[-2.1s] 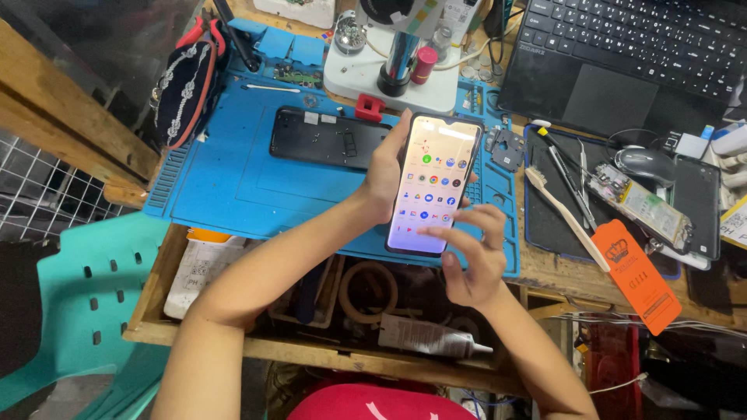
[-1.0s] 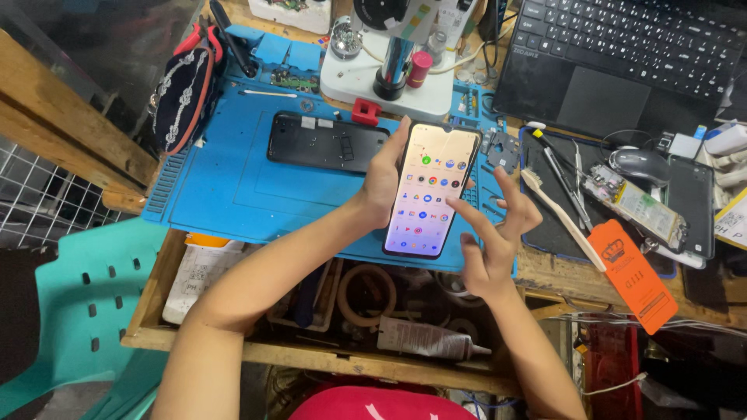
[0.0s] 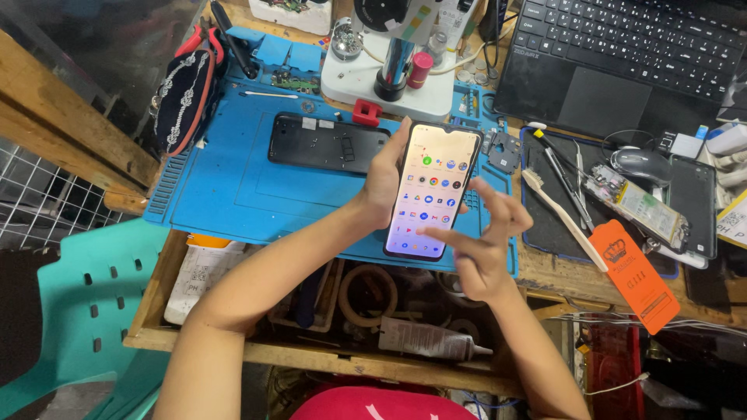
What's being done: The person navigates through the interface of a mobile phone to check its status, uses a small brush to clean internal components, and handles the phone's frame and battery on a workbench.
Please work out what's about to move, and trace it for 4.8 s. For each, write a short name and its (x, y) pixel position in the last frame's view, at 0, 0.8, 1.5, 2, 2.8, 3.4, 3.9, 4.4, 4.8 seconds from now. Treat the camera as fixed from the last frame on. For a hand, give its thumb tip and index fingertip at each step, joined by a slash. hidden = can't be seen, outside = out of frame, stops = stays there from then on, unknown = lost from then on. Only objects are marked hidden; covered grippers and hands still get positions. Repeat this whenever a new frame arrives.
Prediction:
left hand: (403, 118)/(462, 139) (406, 122)/(462, 139) (410, 123)/(468, 144) (417, 127)/(471, 148) (406, 125)/(465, 145) (405, 116)/(470, 139) (406, 119)/(465, 140) (415, 127)/(465, 145) (416, 125)/(466, 144)
right hand: (458, 254)/(427, 227) (441, 248)/(428, 217) (454, 205)/(456, 172) (432, 208)/(435, 167) (402, 264)/(409, 217) (438, 263)/(437, 229) (438, 268)/(431, 235) (446, 213)/(448, 169) (445, 204)/(450, 161)

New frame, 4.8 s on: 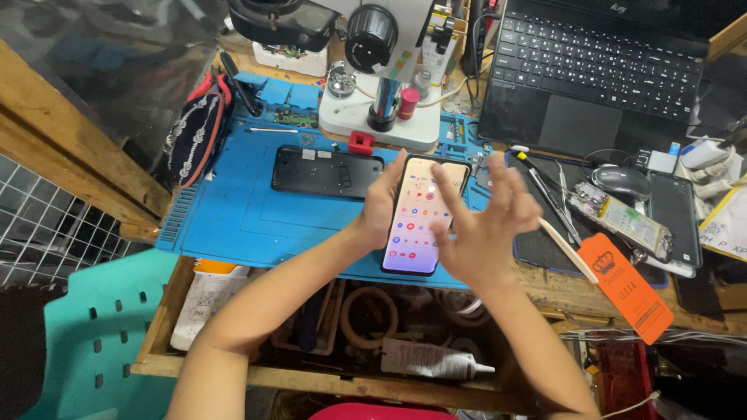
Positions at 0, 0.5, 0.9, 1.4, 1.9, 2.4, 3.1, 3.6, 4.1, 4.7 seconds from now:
smartphone with lit screen: (426, 215) (427, 214) (422, 210) (414, 201) (414, 203) (416, 205) (420, 206) stops
left hand: (401, 151)/(447, 166) (400, 153)/(451, 170) (391, 144)/(449, 161) (376, 137)/(436, 150) (377, 136)/(438, 149) (382, 140)/(443, 156) (385, 143)/(442, 157) (385, 145)/(442, 157) (385, 142)/(442, 154) (391, 145)/(440, 155)
right hand: (431, 221)/(433, 181) (419, 234)/(421, 196) (426, 262)/(431, 224) (414, 289)/(414, 252) (418, 289)/(419, 253) (409, 278)/(409, 240) (416, 260)/(422, 220) (399, 281)/(394, 254) (425, 263)/(427, 229) (448, 215)/(451, 180)

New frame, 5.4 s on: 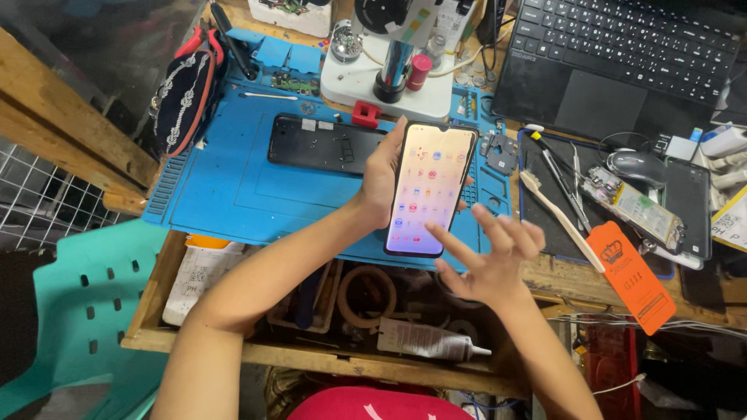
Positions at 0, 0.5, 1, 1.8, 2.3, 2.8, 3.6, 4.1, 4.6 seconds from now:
right hand: (435, 259)/(432, 226) (442, 240)/(440, 211) (472, 257)/(464, 230) (475, 237)/(461, 217) (456, 253)/(440, 235) (439, 246)/(436, 248) (414, 268)/(406, 266) (469, 217)/(478, 192) (428, 249)/(424, 227)

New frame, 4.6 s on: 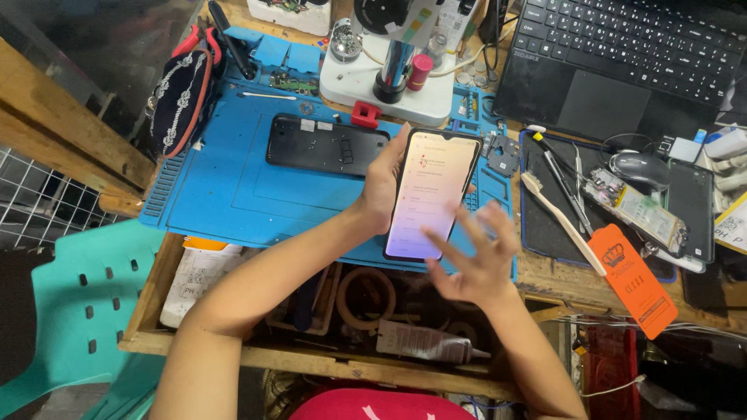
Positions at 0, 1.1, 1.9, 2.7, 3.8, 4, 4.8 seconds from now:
right hand: (428, 253)/(425, 230) (443, 261)/(434, 232) (432, 252)/(436, 227) (430, 250)/(427, 227) (443, 257)/(433, 249) (438, 257)/(428, 250) (437, 240)/(436, 222)

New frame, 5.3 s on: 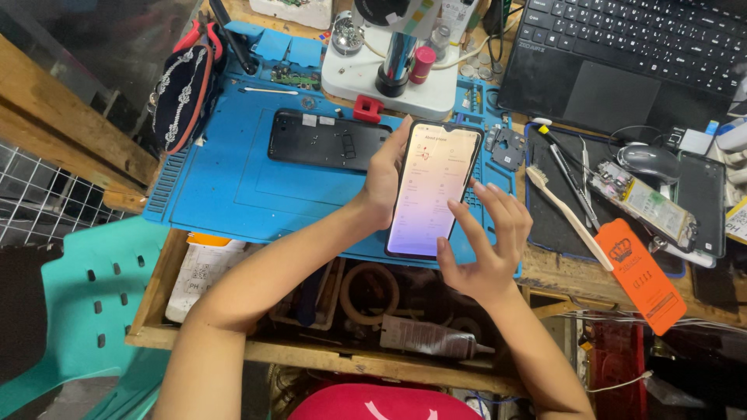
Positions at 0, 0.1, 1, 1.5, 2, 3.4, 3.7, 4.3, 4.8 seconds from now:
left hand: (405, 116)/(451, 131) (406, 118)/(459, 141) (406, 121)/(460, 142) (404, 116)/(463, 135) (405, 115)/(464, 132) (403, 114)/(466, 135) (401, 114)/(463, 135) (398, 111)/(460, 132) (397, 111)/(458, 128)
right hand: (442, 234)/(453, 205) (442, 235)/(456, 204) (435, 243)/(431, 225) (427, 253)/(430, 240) (431, 250)/(467, 216) (445, 270)/(430, 259) (445, 274)/(431, 257) (454, 274)/(433, 260) (457, 269)/(431, 259)

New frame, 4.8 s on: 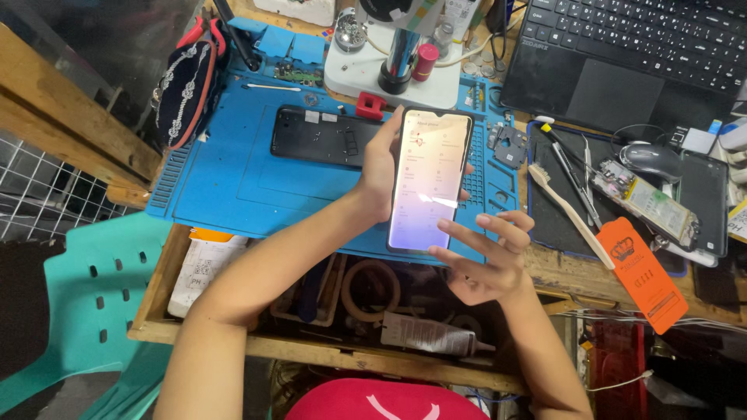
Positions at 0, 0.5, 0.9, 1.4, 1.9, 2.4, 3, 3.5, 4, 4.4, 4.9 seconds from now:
left hand: (398, 108)/(459, 125) (396, 104)/(460, 127) (395, 105)/(457, 127) (396, 105)/(455, 129) (398, 104)/(461, 130) (407, 109)/(464, 130) (404, 104)/(466, 127) (405, 105)/(460, 129) (414, 120)/(469, 147) stops
right hand: (457, 266)/(432, 255) (456, 267)/(433, 254) (442, 270)/(422, 249) (442, 269)/(428, 242) (452, 269)/(436, 248) (446, 255)/(436, 227) (457, 283)/(437, 261) (453, 255)/(444, 225) (476, 209)/(490, 158) (472, 209)/(490, 156) (457, 234)/(467, 181)

